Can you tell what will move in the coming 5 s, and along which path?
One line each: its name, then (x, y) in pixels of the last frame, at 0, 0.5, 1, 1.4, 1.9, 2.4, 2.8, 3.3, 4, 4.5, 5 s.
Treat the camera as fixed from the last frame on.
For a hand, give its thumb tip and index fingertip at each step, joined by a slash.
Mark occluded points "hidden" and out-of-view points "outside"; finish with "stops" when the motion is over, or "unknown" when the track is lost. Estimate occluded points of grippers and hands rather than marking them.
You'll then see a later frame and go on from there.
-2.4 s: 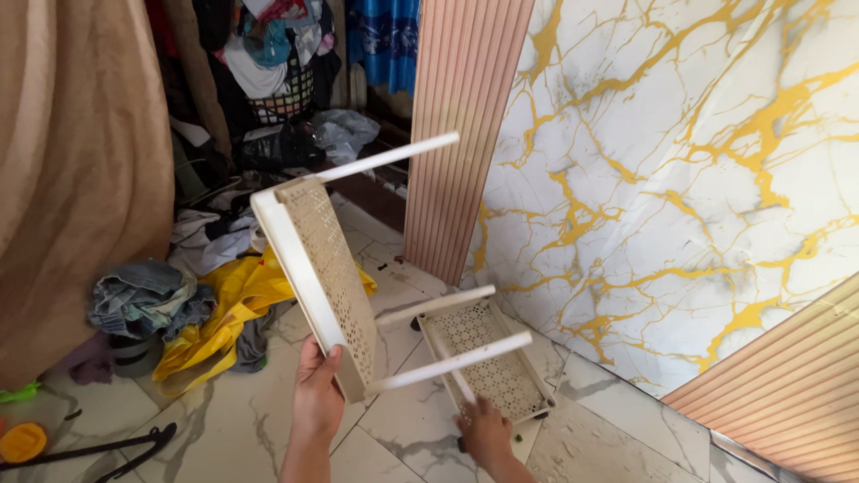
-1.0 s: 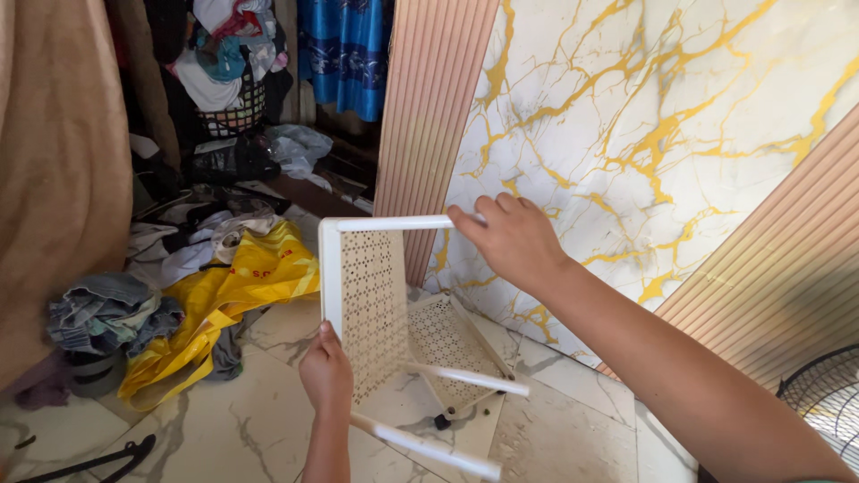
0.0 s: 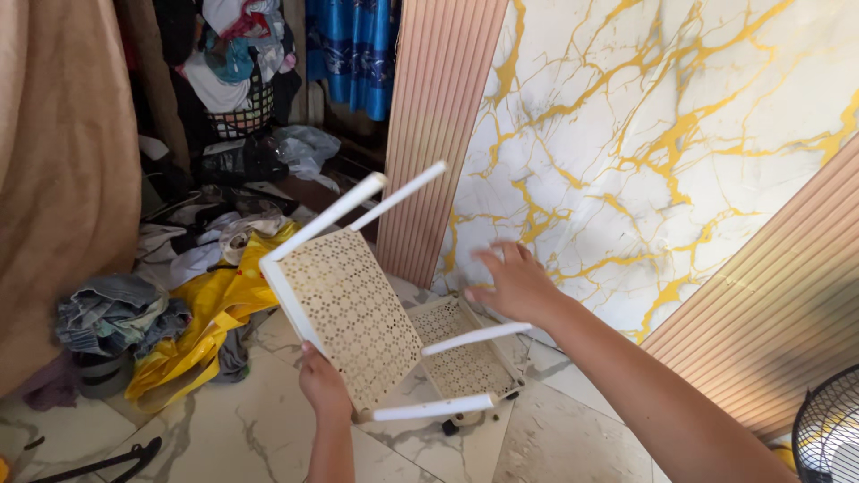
white perforated tray with tube legs: (346, 319) (357, 325) (346, 348) (345, 361) (349, 362) (374, 345) (373, 343) (375, 348) (370, 348) (375, 374) (365, 357)
white perforated tray with black caster wheels: (462, 354) (462, 354) (462, 354) (462, 354) (462, 354) (462, 354) (462, 354) (462, 354) (487, 360) (515, 368) (515, 368)
white plastic tube leg: (327, 219) (292, 219) (275, 270) (276, 297) (277, 298) (321, 273) (320, 271) (322, 274) (302, 290) (299, 362) (289, 353)
left hand: (305, 344)/(329, 342) (307, 345)/(318, 337) (313, 335)/(333, 322) (352, 341)/(356, 359) (352, 352)/(360, 369) (367, 349)/(367, 367) (362, 344)/(363, 363) (364, 355)/(370, 375) (394, 356)/(397, 373) (433, 372)/(418, 345) (288, 335)/(295, 340)
right hand: (470, 295)/(472, 251) (491, 291)/(491, 289) (428, 328)/(431, 323) (422, 336)/(428, 331) (427, 337)/(433, 333) (452, 344)/(452, 342) (431, 336)/(431, 334) (439, 339)/(440, 333) (480, 421)/(481, 403) (466, 362)/(463, 345) (444, 344)/(444, 343)

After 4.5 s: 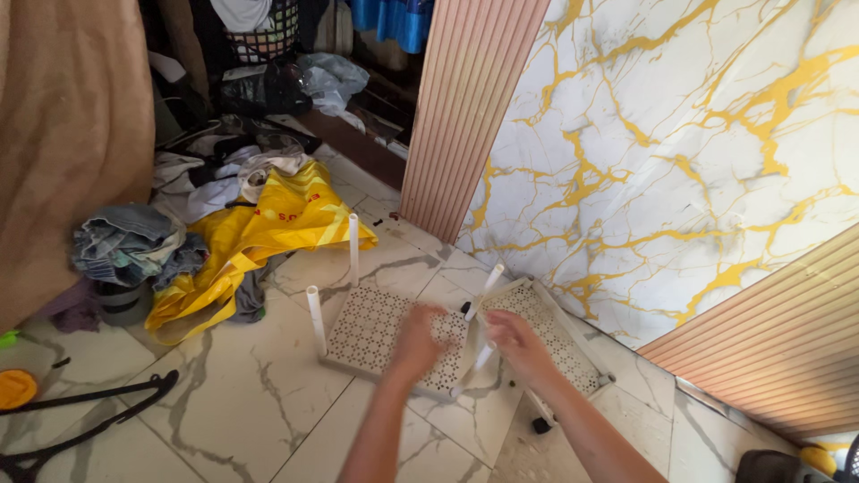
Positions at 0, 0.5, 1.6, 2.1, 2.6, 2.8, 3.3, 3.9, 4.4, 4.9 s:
white perforated tray with tube legs: (396, 338) (385, 319) (385, 315) (382, 315) (382, 311) (380, 314) (391, 325) (390, 324) (376, 340) (379, 340)
white perforated tray with black caster wheels: (541, 345) (541, 345) (541, 345) (541, 345) (542, 339) (538, 328) (597, 208) (482, 221) (417, 239) (407, 246)
white plastic tube leg: (317, 321) (306, 311) (316, 321) (316, 328) (318, 320) (318, 322) hidden hidden (346, 327) hidden
left hand: (457, 340)/(443, 310) (305, 292)/(313, 297) (316, 300)/(322, 318) (319, 307)/(321, 326) (319, 302)/(323, 324) (319, 307)/(322, 328) (337, 315)/(341, 330) (339, 310)/(348, 327) (332, 311)/(350, 314) (324, 306)/(351, 311)
right hand: (493, 332)/(490, 313) (468, 309)/(468, 308) (474, 291)/(475, 289) (477, 287)/(476, 285) (511, 376)/(516, 354) (542, 353)/(537, 344) (632, 241)/(665, 217) (517, 249)/(505, 245) (408, 277)/(412, 275) (397, 287)/(403, 288)

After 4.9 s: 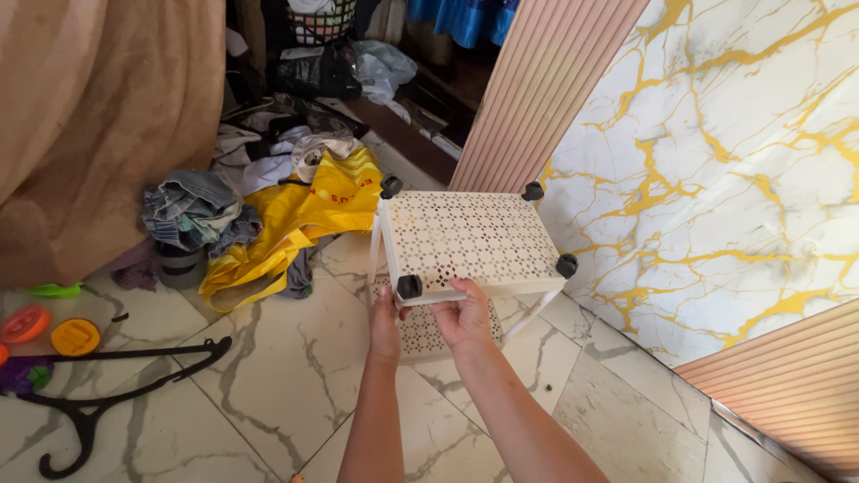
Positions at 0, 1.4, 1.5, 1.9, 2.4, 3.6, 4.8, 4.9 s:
white perforated tray with tube legs: (432, 329) (449, 324) stops
left hand: (382, 288)/(407, 296) (383, 283)/(400, 300) (382, 281)/(399, 299) (379, 284)/(398, 296) (380, 282)/(397, 300) (429, 283)/(400, 263) stops
right hand: (455, 278)/(460, 280) (572, 278)/(557, 279) (571, 278)/(549, 282) (576, 272)/(547, 265) (571, 278)/(549, 269) (526, 317)/(528, 310) (529, 289)/(507, 288) (527, 289)/(506, 291)

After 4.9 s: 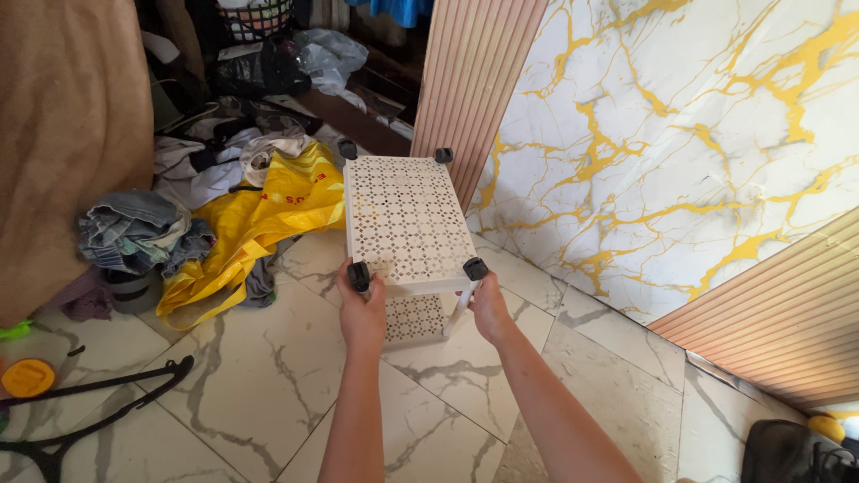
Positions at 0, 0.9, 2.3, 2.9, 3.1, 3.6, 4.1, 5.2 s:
white perforated tray with tube legs: (411, 315) (408, 315) (391, 326) (457, 335) (458, 331) (412, 319) stops
white perforated tray with black caster wheels: (407, 219) (405, 219) (417, 230) (495, 253) (486, 253) (420, 238) stops
left hand: (378, 278)/(348, 263) (375, 276)/(348, 260) (366, 274)/(347, 267) (405, 280)/(406, 268) (392, 272)/(396, 260) (352, 281)/(335, 260) (340, 280)/(333, 264) (324, 277)/(332, 259)
right hand: (484, 270)/(464, 275) (484, 269)/(467, 284) (429, 313)/(420, 314) (509, 321)/(503, 317) (589, 312)/(593, 304) (522, 285)/(506, 276) (523, 283)/(501, 287) (523, 279)/(505, 288)

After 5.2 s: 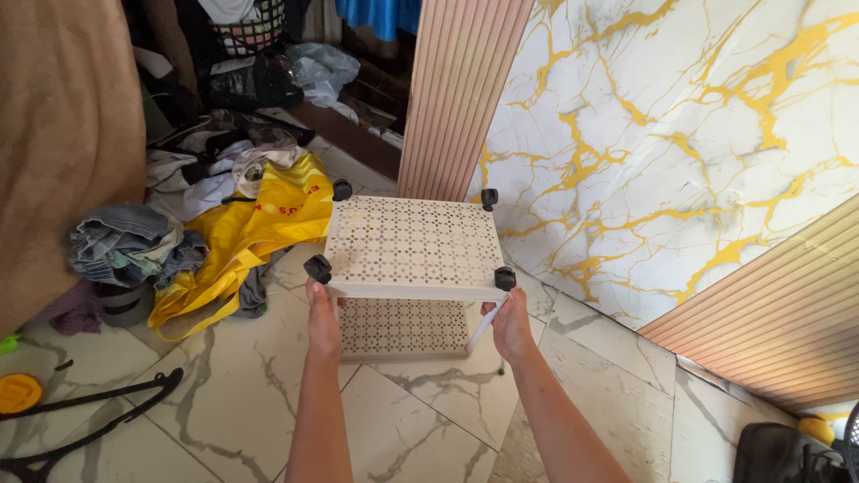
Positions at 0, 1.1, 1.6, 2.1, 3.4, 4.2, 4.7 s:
white perforated tray with tube legs: (403, 327) (400, 327) (402, 328) (401, 328) (363, 322) stops
white perforated tray with black caster wheels: (413, 244) (415, 245) (415, 247) (414, 246) (390, 241) stops
left hand: (316, 287)/(324, 269) (313, 285)/(320, 274) (314, 285)/(321, 272) (316, 286)/(313, 281) (448, 313)/(457, 286) (450, 315)/(457, 283) (466, 314)/(454, 285)
right hand: (514, 285)/(496, 295) (517, 288)/(503, 294) (519, 287)/(503, 294) (516, 288)/(501, 294) (464, 316)/(449, 306) (469, 311)/(456, 311) (466, 303)/(449, 305)

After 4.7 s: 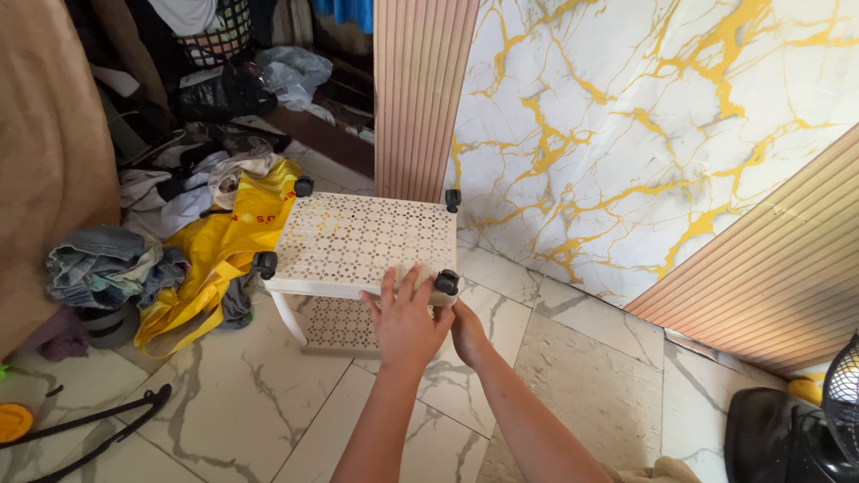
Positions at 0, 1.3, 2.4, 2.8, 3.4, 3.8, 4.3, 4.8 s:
white perforated tray with tube legs: (346, 325) (328, 312) (326, 311) (329, 309) (337, 310) (335, 310) (334, 311) (340, 317)
white perforated tray with black caster wheels: (368, 243) (354, 230) (357, 232) (360, 231) (366, 228) (365, 231) (366, 232) (359, 240)
white plastic tube leg: (287, 318) (271, 288) (272, 289) (272, 287) (280, 280) (280, 281) (280, 284) (272, 297)
left hand: (446, 308)/(432, 281) (417, 300)/(393, 273) (421, 311)/(404, 286) (400, 316)/(405, 315) (399, 316)/(405, 288) (393, 317)/(407, 286) (416, 316)/(413, 272) (437, 308)/(427, 283)
right hand: (450, 297)/(434, 301) (422, 308)/(409, 310) (430, 291)/(412, 286) (434, 284)/(413, 286) (445, 284)/(414, 301) (444, 286)/(418, 302) (446, 290)/(420, 287) (444, 296)/(421, 292)

